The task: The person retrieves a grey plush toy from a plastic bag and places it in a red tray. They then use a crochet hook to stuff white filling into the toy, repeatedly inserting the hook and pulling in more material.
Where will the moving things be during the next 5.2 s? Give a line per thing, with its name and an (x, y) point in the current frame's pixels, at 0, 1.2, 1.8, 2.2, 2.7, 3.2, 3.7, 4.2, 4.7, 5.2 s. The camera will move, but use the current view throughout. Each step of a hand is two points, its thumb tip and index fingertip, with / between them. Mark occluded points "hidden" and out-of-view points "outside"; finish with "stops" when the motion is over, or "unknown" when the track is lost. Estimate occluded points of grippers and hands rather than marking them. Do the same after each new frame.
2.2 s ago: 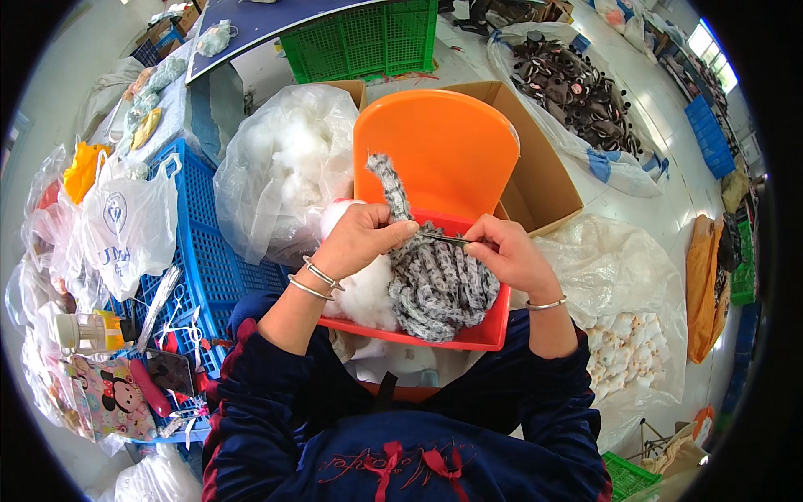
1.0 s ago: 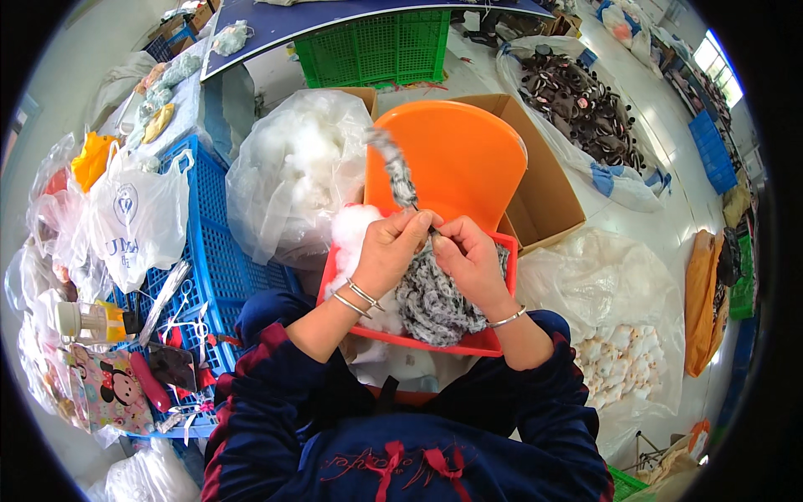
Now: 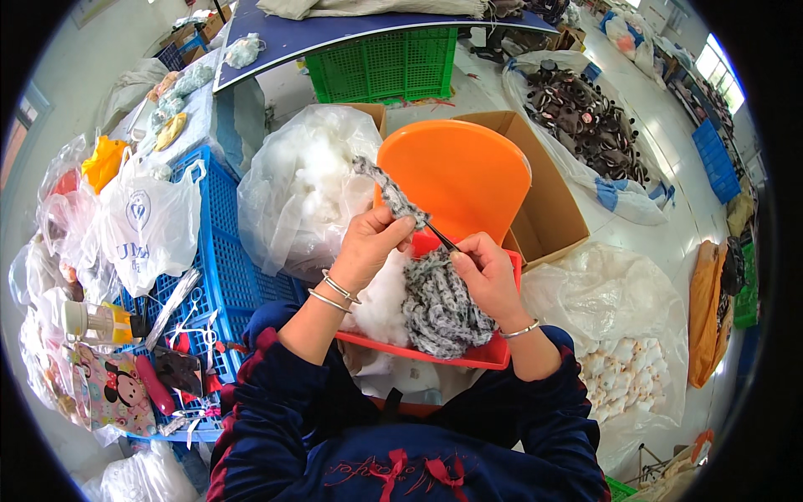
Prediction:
metal tweezers: (443, 238) (444, 254) (443, 253) (445, 255) (438, 253) (432, 246) (438, 240) (443, 227) (471, 228) (420, 268)
grey speckled plush strip: (391, 192) (404, 205) (396, 207) (402, 210) (408, 206) (401, 198) (409, 200) (356, 175) (403, 224) (367, 184)
tuft of white stuffing: hidden hidden hidden hidden hidden hidden hidden hidden (412, 253) (413, 213)
left hand: (408, 220)/(410, 228) (413, 239)/(417, 242) (406, 243)/(404, 246) (414, 239)/(409, 246) (427, 232)/(423, 250) (414, 217)/(419, 237) (425, 226)/(427, 242) (368, 200)/(367, 209) (396, 250)/(390, 252) (372, 206)/(378, 214)
right hand: (454, 257)/(458, 256) (459, 268)/(465, 266) (461, 268)/(467, 266) (462, 269)/(469, 267) (445, 268)/(449, 270) (442, 263)/(445, 264) (447, 256)/(447, 257) (452, 250)/(452, 248) (451, 250)/(455, 246) (425, 284)/(422, 267)

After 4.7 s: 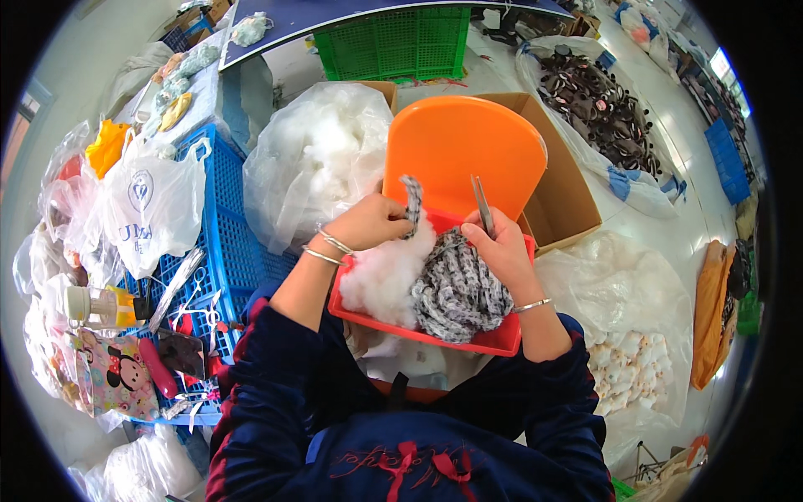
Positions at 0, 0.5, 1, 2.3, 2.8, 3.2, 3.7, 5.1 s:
metal tweezers: (483, 208) (429, 249) (495, 208) (471, 228) (474, 221) (477, 215) (467, 221) (472, 238)
grey speckled plush strip: (413, 203) (376, 159) (412, 179) (410, 176) (427, 191) (390, 176) (398, 181) (439, 219)
tuft of white stuffing: (422, 233) (424, 191) (453, 210) (455, 215) (467, 217) (439, 196) (451, 207) (467, 222)
left hand: (405, 229)/(399, 232) (381, 183)/(388, 191) (421, 206)/(428, 212) (429, 199)/(422, 215) (449, 217)/(443, 229) (417, 196)/(414, 208) (421, 193)/(417, 206) (433, 209)/(428, 215)
right hand: (463, 231)/(467, 227) (435, 266)/(431, 248) (469, 232)/(463, 226) (476, 237)/(482, 237) (465, 240)/(465, 244) (484, 236)/(493, 230) (480, 237)/(486, 230) (472, 244)/(478, 244)

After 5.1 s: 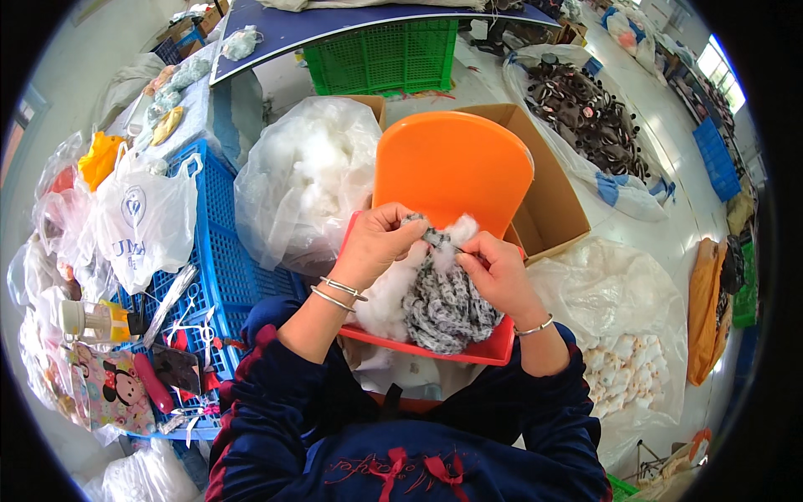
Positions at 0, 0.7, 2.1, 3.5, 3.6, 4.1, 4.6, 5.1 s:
metal tweezers: (462, 251) (506, 224) (518, 220) (595, 175) (573, 192) (449, 274) (466, 250) (470, 254)
grey speckled plush strip: (429, 233) (417, 218) (492, 231) hidden hidden (526, 211) stops
left hand: (423, 224)/(419, 230) (426, 223)/(432, 227) (456, 265)/(446, 292) (439, 244)/(445, 258) (424, 222)/(430, 237) (415, 213)/(422, 226) (421, 224)/(426, 234) (458, 261)/(456, 265)
right hand: (462, 257)/(468, 257) (483, 254)/(489, 254) (489, 232)/(487, 237) (576, 188)/(580, 187) (550, 209)/(550, 206) (447, 286)/(453, 280) (463, 282)/(473, 275) (464, 281)/(464, 277)

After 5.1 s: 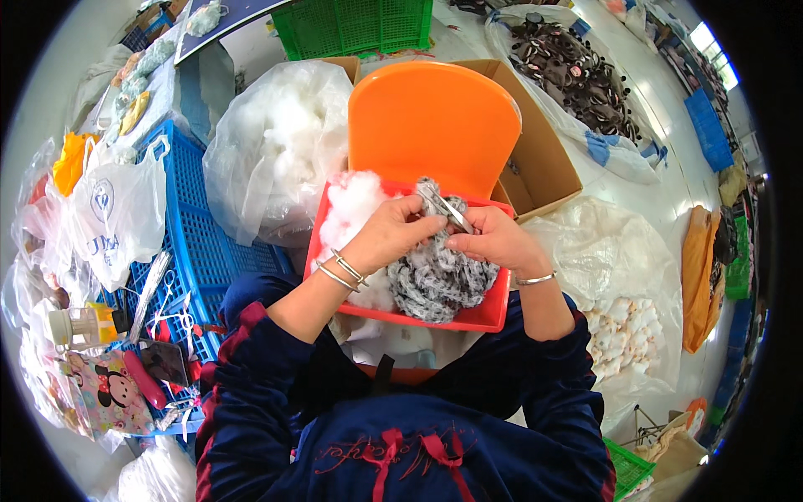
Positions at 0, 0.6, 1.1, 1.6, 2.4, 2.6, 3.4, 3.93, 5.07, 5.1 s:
metal tweezers: (454, 213) (466, 193) (454, 183) (449, 181) (437, 196) (436, 198) (444, 198) stops
grey speckled plush strip: (430, 201) (439, 201) (390, 172) (387, 171) (378, 153) (380, 153) (376, 149) (391, 169) (388, 157) (388, 160)
left hand: (442, 221)/(440, 226) (428, 234)/(420, 214) (416, 199)/(416, 198) (418, 192)/(420, 199) (400, 180)/(407, 171) (401, 185)/(408, 172) (401, 182)/(407, 183) (403, 190)/(403, 201) stops
right hand: (449, 243)/(450, 238) (462, 227)/(466, 226) (466, 197)/(457, 206) (436, 208)/(436, 208) (458, 213)/(456, 208) (459, 213)/(459, 210) (466, 213)/(471, 212) stops

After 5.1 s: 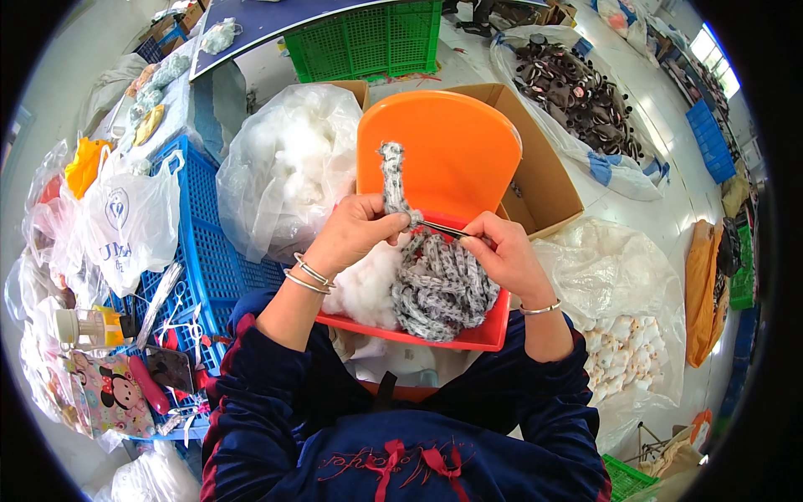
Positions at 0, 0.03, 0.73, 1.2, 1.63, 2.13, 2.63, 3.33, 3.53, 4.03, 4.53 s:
metal tweezers: (444, 228) (444, 228) (429, 221) (427, 221) (427, 217) (420, 217) (439, 198) (428, 222) (416, 242) (429, 227) (441, 223)
grey speckled plush strip: (394, 183) (394, 186) (397, 201) (395, 186) (383, 171) (374, 170) (337, 151) (390, 184) (352, 160) (397, 188) (379, 176)
tuft of white stuffing: hidden hidden hidden hidden hidden hidden hidden (412, 222) (382, 189) (419, 226) (417, 209)
left hand: (405, 220)/(405, 224) (405, 219)/(406, 224) (420, 221)/(423, 227) (411, 204)/(404, 225) (395, 192)/(394, 209) (406, 199)/(398, 217) (355, 184)/(351, 190) (394, 218)/(390, 231) (369, 193)/(370, 209) (394, 233)/(387, 238) (397, 209)/(392, 220)
right hand: (467, 241)/(473, 240) (467, 241)/(473, 240) (447, 235)/(451, 236) (442, 237)/(444, 238) (438, 231)/(443, 232) (429, 230)/(430, 231) (433, 217)/(442, 222) (402, 248)/(398, 224) (414, 253)/(412, 244) (446, 236)/(443, 230) (448, 232)/(450, 230)

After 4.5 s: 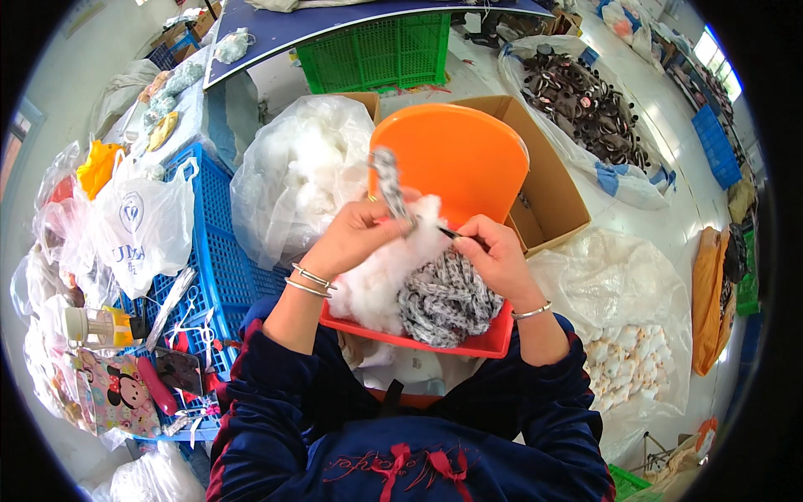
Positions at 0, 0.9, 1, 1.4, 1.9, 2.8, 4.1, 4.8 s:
metal tweezers: (450, 233) (443, 236) (444, 235) (455, 221) (443, 230) (448, 239) (453, 245) (493, 210)
grey speckled plush strip: (390, 187) (388, 181) (385, 181) (383, 169) (392, 174) (411, 204) (433, 233) (430, 240)
tuft of white stuffing: (427, 220) (429, 224) (429, 221) (416, 216) (426, 221) (439, 228) (442, 229) (432, 266)
left hand: (407, 220)/(402, 230) (412, 212)/(410, 229) (411, 209)/(413, 224) (399, 201)/(404, 209) (407, 206)/(416, 212) (430, 225)/(425, 242) (425, 223)/(427, 229) (436, 234)/(441, 243)
right hand: (457, 243)/(459, 240) (451, 245)/(454, 246) (450, 244)/(453, 246) (469, 239)/(473, 231) (453, 243)/(459, 240) (446, 246)/(449, 248) (451, 252)/(454, 255) (472, 237)/(472, 235)

